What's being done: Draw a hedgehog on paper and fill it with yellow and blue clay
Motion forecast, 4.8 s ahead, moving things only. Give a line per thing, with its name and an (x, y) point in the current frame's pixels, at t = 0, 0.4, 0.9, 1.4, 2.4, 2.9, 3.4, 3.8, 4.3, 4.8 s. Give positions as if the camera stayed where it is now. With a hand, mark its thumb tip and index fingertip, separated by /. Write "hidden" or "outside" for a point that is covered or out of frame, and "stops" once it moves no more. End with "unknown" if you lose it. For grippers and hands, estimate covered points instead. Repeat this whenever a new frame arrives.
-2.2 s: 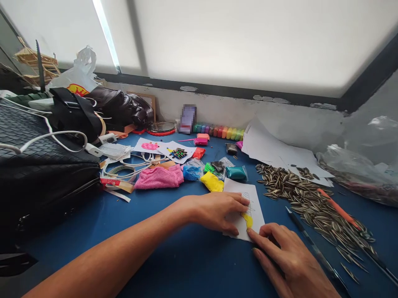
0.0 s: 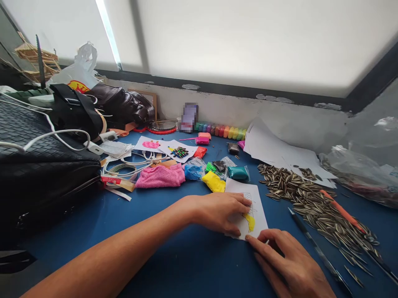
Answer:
left hand: (240, 239)/(249, 223) (240, 238)/(250, 223) (239, 238)/(252, 213) (240, 237)/(252, 213) (240, 238)/(250, 220) stops
right hand: (259, 254)/(246, 236) (257, 250)/(251, 225) (261, 246)/(252, 226) (254, 243)/(246, 220) (259, 245)/(251, 225) (256, 253)/(248, 232) (260, 254)/(252, 233) (256, 252)/(248, 229) (257, 254)/(247, 232) (257, 255)/(249, 230)

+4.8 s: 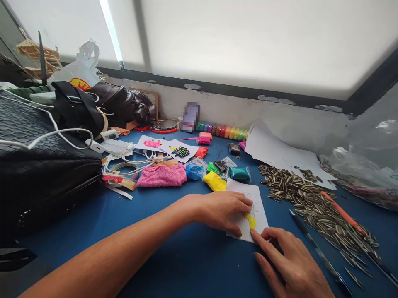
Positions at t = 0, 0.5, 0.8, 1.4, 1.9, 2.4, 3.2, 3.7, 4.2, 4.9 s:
right hand: (259, 256)/(250, 230) (259, 255)/(251, 231) (258, 253)/(250, 229) (258, 255)/(247, 235) (267, 241)/(257, 222) (261, 239)/(250, 222) (265, 240)/(254, 223) (262, 242)/(251, 225) (260, 246)/(250, 228) (263, 251)/(255, 233)

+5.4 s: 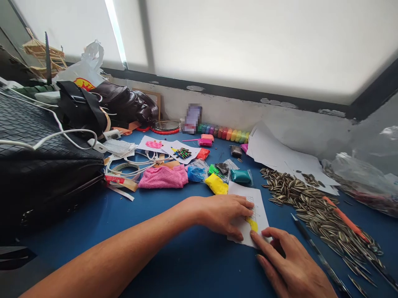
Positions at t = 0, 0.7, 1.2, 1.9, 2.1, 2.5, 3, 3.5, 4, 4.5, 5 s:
right hand: (261, 253)/(251, 232) (266, 256)/(256, 237) (264, 257)/(254, 236) (265, 258)/(255, 236) (263, 259)/(255, 236) (263, 258)/(253, 236) (262, 258)/(253, 233) (260, 259)/(251, 233) (266, 256)/(258, 238) (271, 248)/(276, 257) (268, 258)/(262, 254)

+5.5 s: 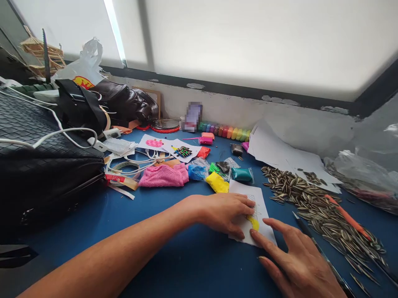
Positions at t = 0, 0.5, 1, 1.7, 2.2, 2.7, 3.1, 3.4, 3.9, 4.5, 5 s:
right hand: (263, 254)/(252, 232) (264, 252)/(254, 228) (261, 248)/(252, 223) (261, 249)/(253, 223) (261, 250)/(256, 222) (263, 250)/(257, 224) stops

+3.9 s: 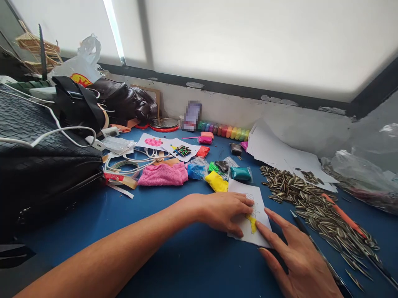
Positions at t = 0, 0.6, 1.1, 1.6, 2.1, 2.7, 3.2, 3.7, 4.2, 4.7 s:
right hand: (262, 247)/(256, 222) (261, 247)/(254, 223) (262, 246)/(255, 224) (260, 247)/(252, 225) (262, 247)/(256, 225) (264, 254)/(255, 233) (261, 255)/(252, 233) (262, 250)/(255, 225) (263, 249)/(254, 228) (262, 251)/(252, 232)

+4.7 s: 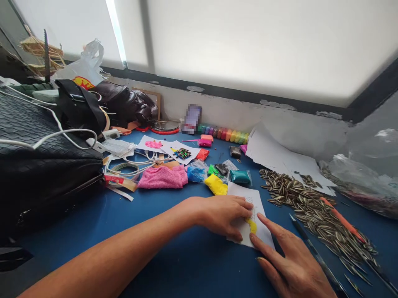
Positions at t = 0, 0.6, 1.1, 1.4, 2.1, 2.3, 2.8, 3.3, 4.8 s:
white paper with hedgehog drawing and yellow clay: (248, 215) (248, 215) (250, 218) (251, 216) (253, 234) (252, 235) (253, 236) (253, 237) (256, 238)
left hand: (241, 243)/(250, 225) (241, 240)/(259, 218) (232, 199)/(229, 195) (236, 208)/(242, 192) (238, 208)/(252, 198) (238, 207)/(249, 204) (235, 249)/(248, 224) (233, 251)/(248, 222) (233, 254)/(242, 219)
right hand: (261, 255)/(251, 235) (276, 235)/(268, 221) (273, 237)/(266, 225) (275, 239)/(267, 228) (269, 257)/(265, 257) (267, 255)/(262, 255) (268, 257)/(266, 261) (269, 236)/(253, 217) (267, 213)/(268, 216)

